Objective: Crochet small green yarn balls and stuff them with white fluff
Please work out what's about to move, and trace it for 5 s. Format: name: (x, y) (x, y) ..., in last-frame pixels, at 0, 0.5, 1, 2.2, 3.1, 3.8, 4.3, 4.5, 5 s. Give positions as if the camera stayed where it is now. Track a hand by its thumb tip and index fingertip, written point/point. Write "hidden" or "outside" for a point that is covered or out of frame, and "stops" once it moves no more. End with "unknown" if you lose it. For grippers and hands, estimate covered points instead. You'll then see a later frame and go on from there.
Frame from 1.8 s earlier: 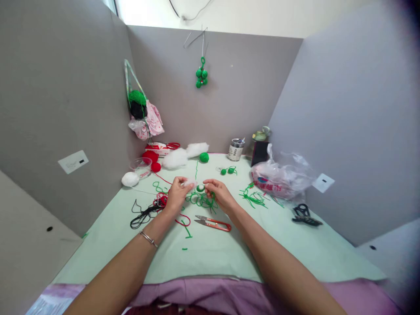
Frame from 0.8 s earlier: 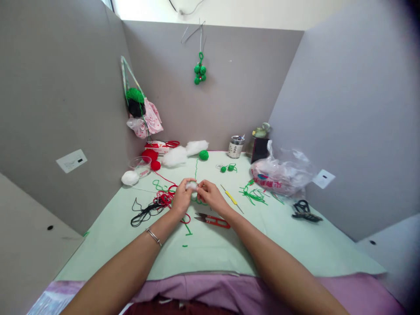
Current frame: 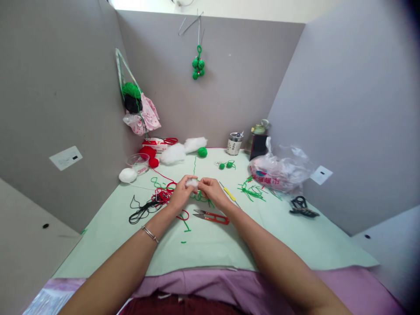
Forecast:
left hand: (197, 186)/(197, 178) (199, 183)/(198, 177) (193, 176)/(193, 174) (187, 172)/(194, 175) (191, 177)/(192, 175) (193, 176)/(194, 175) (194, 178)/(195, 176) (199, 182)/(197, 181) (193, 177)/(193, 175)
right hand: (196, 184)/(201, 190) (197, 185)/(199, 189) (194, 186)/(196, 190) (194, 184)/(198, 190) (191, 190)/(189, 194) (203, 174)/(201, 178) (198, 184)/(201, 189) (199, 184)/(203, 189) (197, 192)/(195, 192)

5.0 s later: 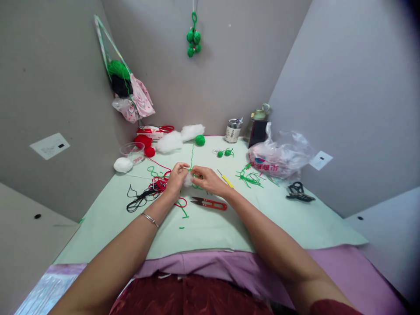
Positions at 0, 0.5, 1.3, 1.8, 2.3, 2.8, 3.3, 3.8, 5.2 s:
left hand: (189, 165)/(190, 163) (199, 172)/(198, 168) (194, 167)/(197, 168) (192, 167)/(191, 164) (190, 165)/(192, 165) (193, 166)/(196, 168) (193, 170)/(188, 170) (196, 172)/(192, 168) (190, 166)/(192, 165)
right hand: (194, 180)/(192, 180) (197, 170)/(200, 175) (196, 174)/(198, 176) (193, 178)/(191, 180) (198, 167)/(196, 166) (195, 174)/(198, 178) (194, 176)/(195, 181) (195, 171)/(198, 176) (192, 175)/(198, 180)

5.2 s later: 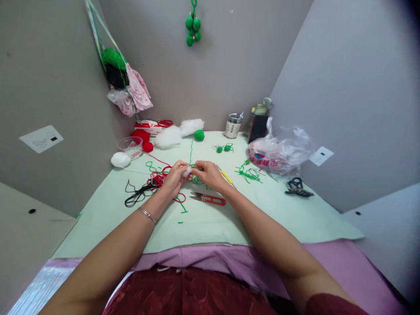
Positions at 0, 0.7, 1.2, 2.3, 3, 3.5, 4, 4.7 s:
right hand: (191, 170)/(196, 175) (193, 172)/(190, 177) (192, 168)/(194, 173) (195, 166)/(196, 171) (191, 170)/(192, 173) (193, 171)/(192, 175) (196, 160)/(198, 165) (194, 168)/(199, 171)

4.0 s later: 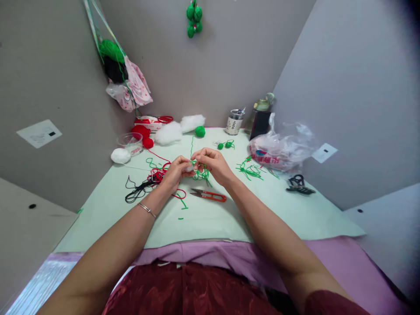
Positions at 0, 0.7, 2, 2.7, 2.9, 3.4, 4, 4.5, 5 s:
right hand: (196, 156)/(199, 162) (195, 165)/(199, 167) (195, 162)/(200, 166) (193, 163)/(198, 167) (195, 164)/(200, 168) (192, 167)/(193, 171) stops

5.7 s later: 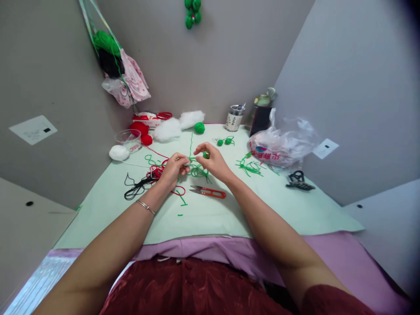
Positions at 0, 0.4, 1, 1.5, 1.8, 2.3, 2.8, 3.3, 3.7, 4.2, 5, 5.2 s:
small green crochet ball: (188, 159) (190, 161) (190, 160) (189, 160) (192, 158) (190, 159) (190, 157) (189, 158) (188, 158) (178, 152) (180, 152) (182, 152)
yellow crochet hook: (227, 170) (227, 170) (227, 170) (227, 170) (227, 170) (227, 170) (227, 170) (227, 170) (227, 170) (223, 166) (219, 161) (216, 164)
left hand: (190, 157)/(188, 159) (190, 154)/(192, 156) (191, 157)/(189, 158) (195, 162)/(186, 157) (193, 159)/(188, 157) (191, 160)/(185, 158) (195, 158)/(192, 154) (195, 157)/(192, 154) (193, 159)/(190, 156) (183, 151)/(177, 150) (186, 154)/(184, 150) (187, 153)/(186, 150)
right hand: (196, 157)/(195, 154) (191, 162)/(194, 166) (192, 164)/(193, 169) (188, 157)/(196, 166) (192, 159)/(199, 165) (190, 164)/(195, 168) (193, 156)/(197, 163) (193, 158)/(195, 164) (191, 162)/(192, 167) (199, 155)/(195, 153) (213, 162)/(215, 158) (207, 152)/(207, 162)

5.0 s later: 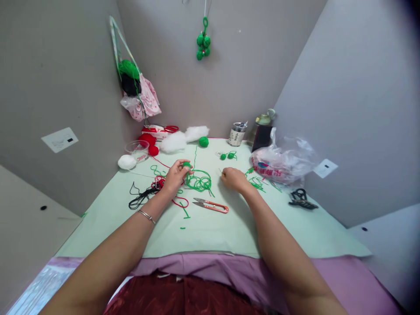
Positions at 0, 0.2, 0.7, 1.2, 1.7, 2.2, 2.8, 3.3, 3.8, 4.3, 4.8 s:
small green crochet ball: (186, 164) (188, 165) (191, 168) (192, 169) (193, 170) (188, 166) (192, 169) (192, 169) (194, 170) (195, 169) (192, 167)
yellow crochet hook: (222, 175) (220, 178) (208, 185) (211, 183) (200, 184) (205, 194) (207, 184) (211, 186) (211, 185) (201, 183) (210, 186)
left hand: (192, 166)/(189, 163) (193, 166)/(192, 162) (197, 170)/(196, 166) (196, 171)/(196, 166) (196, 170)/(197, 170) (192, 168)/(192, 164) (193, 173)/(196, 166) (193, 173)/(196, 166) (195, 172)/(198, 168) (195, 171)/(199, 171) (193, 170)/(197, 168)
right hand: (216, 175)/(219, 172) (212, 166)/(211, 175) (197, 174)/(197, 182) (199, 173)/(198, 179) (194, 179)/(196, 184) (192, 186)/(192, 196) (196, 176)/(197, 183) (198, 176)/(198, 182) (198, 173)/(198, 179) (193, 179)/(198, 184) (197, 175)/(194, 182)

